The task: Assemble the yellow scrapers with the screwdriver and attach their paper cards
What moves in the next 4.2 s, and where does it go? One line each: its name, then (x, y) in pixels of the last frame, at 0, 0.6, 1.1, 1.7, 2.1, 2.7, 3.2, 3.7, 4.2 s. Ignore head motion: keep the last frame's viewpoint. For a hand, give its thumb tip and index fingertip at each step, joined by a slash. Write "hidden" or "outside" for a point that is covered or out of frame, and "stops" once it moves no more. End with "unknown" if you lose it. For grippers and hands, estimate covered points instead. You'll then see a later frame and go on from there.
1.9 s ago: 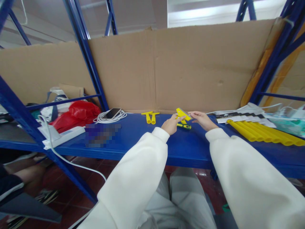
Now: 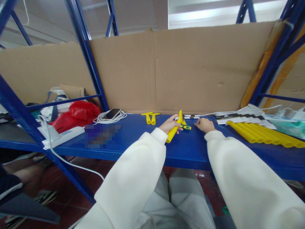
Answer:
green and yellow screwdriver: (186, 128) (186, 128) (186, 128) (186, 128) (186, 128) (186, 128) (186, 128) (186, 124) (194, 114)
left hand: (181, 125)/(180, 115) (181, 126)/(181, 115) (181, 125)/(180, 115) (181, 124)/(181, 114) (182, 126)/(183, 114) (183, 126)/(185, 114) (183, 123)/(183, 113) (176, 120)/(171, 113) (176, 123)/(172, 115)
right hand: (196, 124)/(196, 125) (196, 124)/(195, 125) (197, 126)/(194, 126) (189, 119)/(190, 118) (184, 116)/(187, 115) (183, 115)/(187, 115) (183, 114)/(187, 116) (184, 126)/(186, 125) (197, 106)/(199, 111)

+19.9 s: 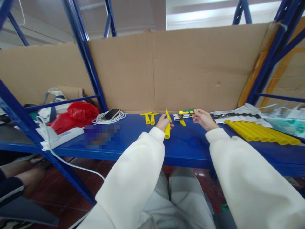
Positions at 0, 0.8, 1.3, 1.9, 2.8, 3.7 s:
green and yellow screwdriver: (186, 112) (187, 113) (188, 112) (189, 111) (189, 112) (189, 118)
right hand: (190, 108)/(194, 112) (193, 108)/(195, 112) (195, 105)/(197, 111) (195, 106)/(197, 111) (196, 107)/(198, 110) (195, 113)/(195, 115)

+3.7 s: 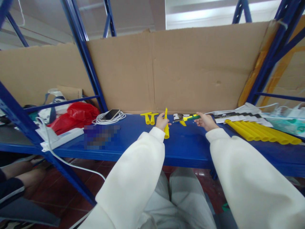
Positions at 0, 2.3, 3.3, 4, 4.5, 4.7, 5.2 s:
green and yellow screwdriver: (190, 118) (186, 125) stops
black and white paper card: (182, 116) (182, 116) (177, 115) (175, 112) stops
right hand: (195, 113)/(196, 115) (190, 118)/(189, 120) (176, 119)/(180, 114) (182, 109)/(183, 113) stops

